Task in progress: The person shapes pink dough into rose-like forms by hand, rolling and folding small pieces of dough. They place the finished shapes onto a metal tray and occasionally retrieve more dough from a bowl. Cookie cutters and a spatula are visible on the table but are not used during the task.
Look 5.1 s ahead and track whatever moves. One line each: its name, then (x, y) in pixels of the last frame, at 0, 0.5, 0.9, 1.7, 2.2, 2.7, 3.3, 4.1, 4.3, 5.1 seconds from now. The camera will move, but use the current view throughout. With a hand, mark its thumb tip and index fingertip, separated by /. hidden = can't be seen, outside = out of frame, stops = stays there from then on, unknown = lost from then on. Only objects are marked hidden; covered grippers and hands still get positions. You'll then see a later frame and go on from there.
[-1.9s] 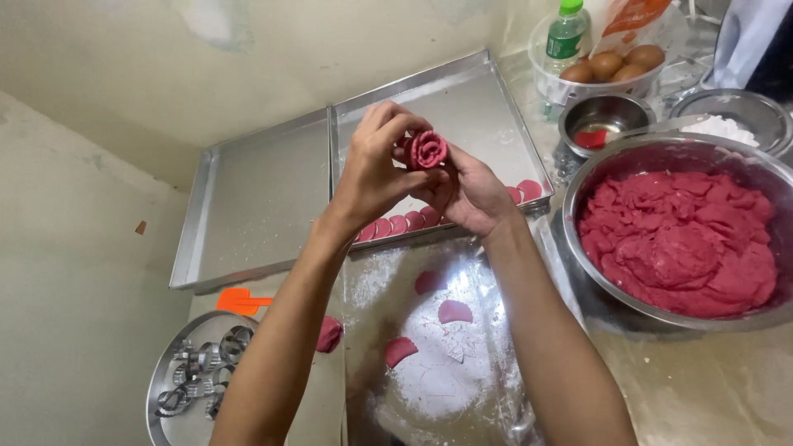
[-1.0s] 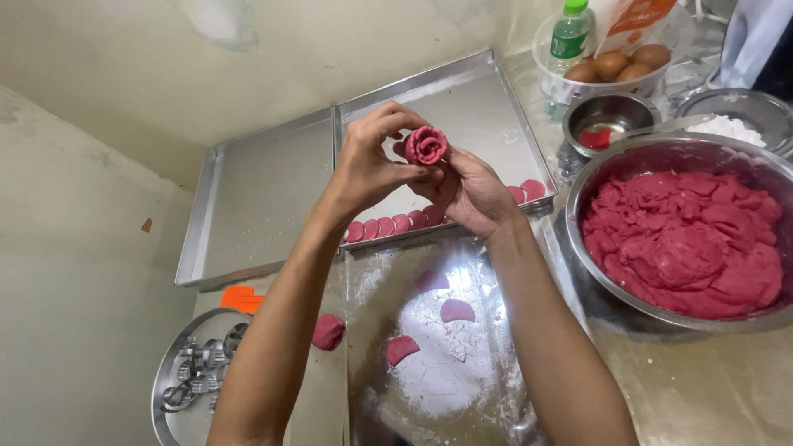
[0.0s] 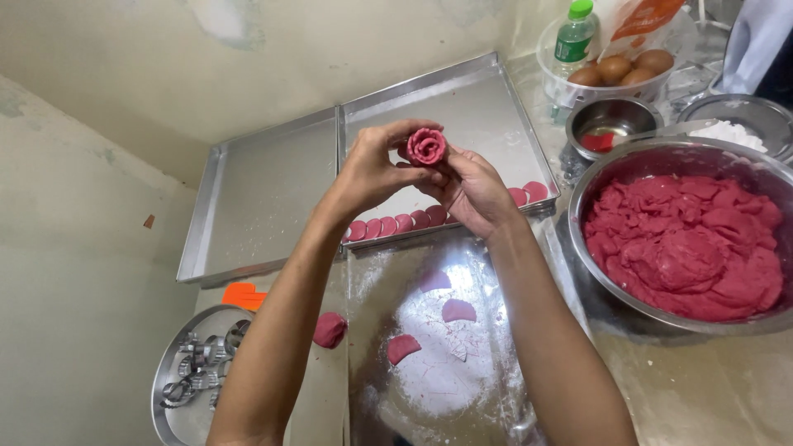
pink dough rose: (425, 146) (410, 153) (374, 176) (364, 202) (363, 203) (364, 204) (363, 205) (364, 205) (355, 205) (353, 205)
left hand: (440, 180)/(441, 125) (427, 181)/(425, 139) (384, 194)/(373, 159) (368, 218)/(364, 187) (365, 218)/(365, 188) (359, 224)/(365, 192) (358, 221)/(369, 190) (363, 220)/(368, 193) (354, 211)/(357, 181) (403, 350)/(406, 341)
right hand: (438, 139)/(423, 148) (433, 151)/(414, 158) (386, 168)/(375, 176) (370, 210)/(362, 205) (375, 208)/(367, 204) (375, 201)/(370, 197) (377, 201)/(370, 198) (382, 199)/(371, 197) (387, 195)/(376, 192) (438, 313)/(446, 312)

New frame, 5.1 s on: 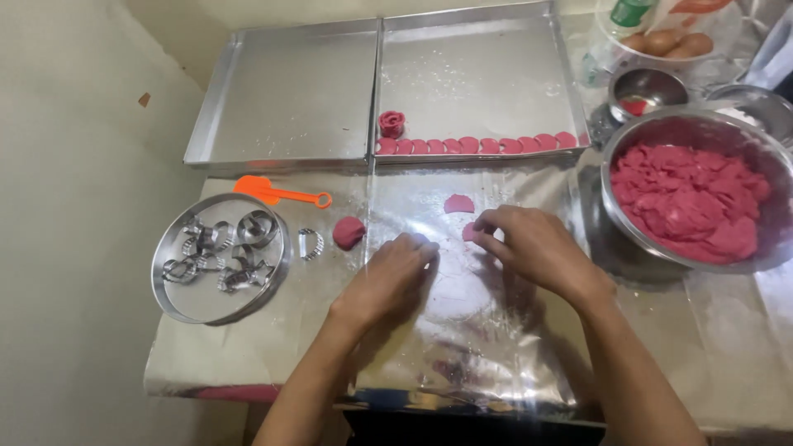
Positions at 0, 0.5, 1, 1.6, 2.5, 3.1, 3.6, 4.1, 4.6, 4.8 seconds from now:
pink half-moon dough petal: (423, 277) (423, 277) (430, 276) (443, 277) (422, 284) stops
pink half-moon dough petal: (472, 232) (472, 232) (472, 232) (472, 232) (472, 232) (472, 249) (472, 249) (421, 279) (425, 274) (435, 267)
left hand: (426, 278)/(430, 271) (415, 277)/(429, 264) (426, 275)/(436, 264) (442, 284)/(449, 257) (422, 277)/(421, 287) (409, 257)/(412, 254) (403, 262)/(414, 250) (393, 260)/(405, 248) (402, 264)/(408, 253) (403, 269)/(409, 260)
right hand: (478, 242)/(481, 244) (480, 250)/(479, 251) (473, 246)/(470, 242) (453, 281)/(452, 263) (446, 263)/(442, 254) (470, 255)/(486, 245) (481, 251)/(481, 244) (428, 278)/(425, 282) (428, 279)/(428, 279) (441, 270)/(440, 267)

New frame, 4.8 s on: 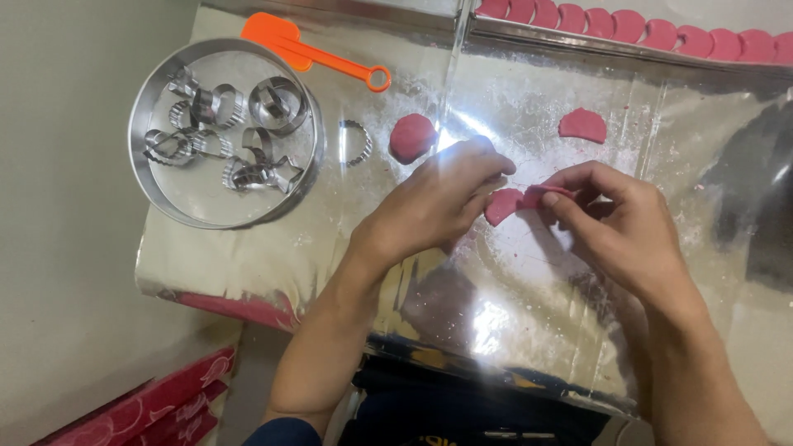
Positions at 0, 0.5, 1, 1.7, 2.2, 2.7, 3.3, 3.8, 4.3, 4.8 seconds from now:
pink half-moon dough petal: (543, 196) (526, 197) (526, 194) (522, 194) (522, 190) (520, 190) (523, 191) (526, 191) stops
left hand: (491, 189)/(504, 177) (476, 215)/(493, 194) (482, 212)/(506, 180) (500, 216)/(501, 198) (500, 206)/(505, 198) (511, 200)/(498, 190) (480, 206)/(504, 174) (499, 205)/(508, 186) (496, 204)/(510, 182) (505, 208)/(515, 174)
right hand: (546, 200)/(545, 195) (528, 198)/(525, 194) (525, 198)/(528, 176) (535, 196)/(539, 183) (503, 229)/(512, 207) (508, 217)/(518, 205) (505, 212)/(520, 210) (509, 221)/(524, 203) (504, 199)/(533, 224) (516, 217)/(531, 224)

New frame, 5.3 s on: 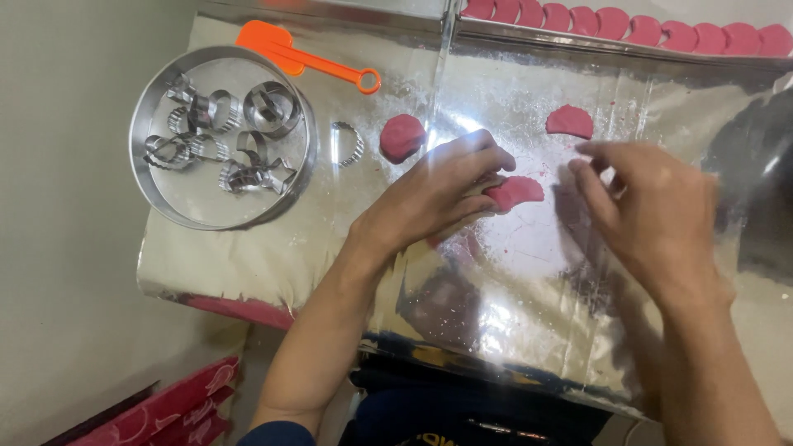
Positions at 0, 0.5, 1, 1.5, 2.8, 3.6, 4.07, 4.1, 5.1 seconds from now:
pink half-moon dough petal: (569, 121) (566, 121) (561, 122) (556, 179) (543, 188) (538, 182) (551, 188) stops
right hand: (576, 165)/(580, 150) (565, 127)/(572, 117) (559, 124)/(572, 114) (565, 179)/(555, 182) (547, 197)/(540, 192) (524, 215)/(518, 189) (516, 230)/(512, 199) (517, 230)/(512, 197) (508, 226)/(514, 198)

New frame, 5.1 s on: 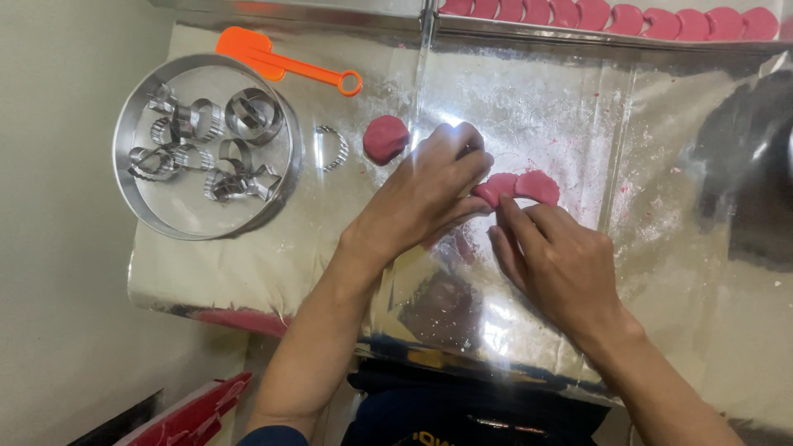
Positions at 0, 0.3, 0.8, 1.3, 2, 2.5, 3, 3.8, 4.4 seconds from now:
pink half-moon dough petal: (486, 195) (489, 192) (495, 190) (501, 186) (503, 188) (506, 188) (511, 187) stops
left hand: (494, 209)/(473, 176) (499, 205)/(473, 182) (500, 205)/(503, 170) (513, 205)/(511, 162) (502, 212)/(520, 146) (509, 211)/(528, 160) (517, 210)/(536, 156) (512, 207)/(528, 152) (520, 210)/(532, 155)
right hand: (495, 224)/(499, 196) (498, 226)/(502, 194) (507, 220)/(513, 195) (513, 215)/(520, 187) (517, 220)/(521, 203) (519, 219)/(522, 200) (522, 218)/(531, 202) stops

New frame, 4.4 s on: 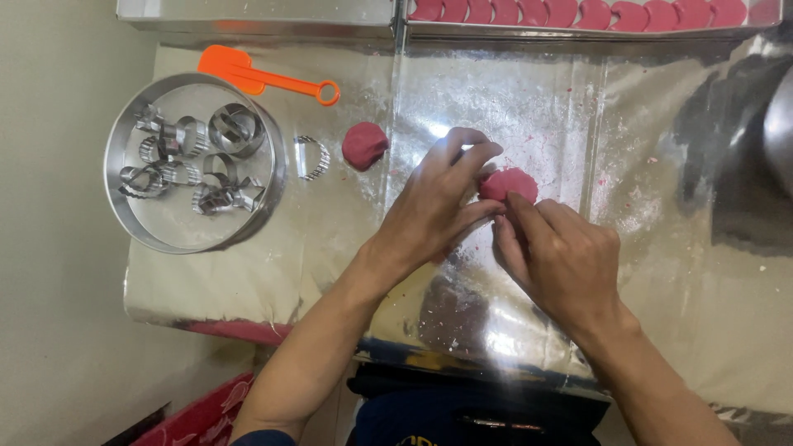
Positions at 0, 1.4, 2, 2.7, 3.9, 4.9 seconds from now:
pink half-moon dough petal: (493, 187) (502, 184) (508, 185) (513, 184) (523, 186) (530, 190)
left hand: (500, 208)/(506, 154) (499, 202)/(509, 149) (501, 200)/(524, 154) (503, 209)/(513, 159) (516, 201)/(537, 155) (537, 205)/(543, 168)
right hand: (501, 217)/(511, 203) (502, 214)/(518, 204) (510, 209)/(525, 202) (514, 199)/(526, 200) (528, 204)/(541, 205) (545, 211)/(547, 192)

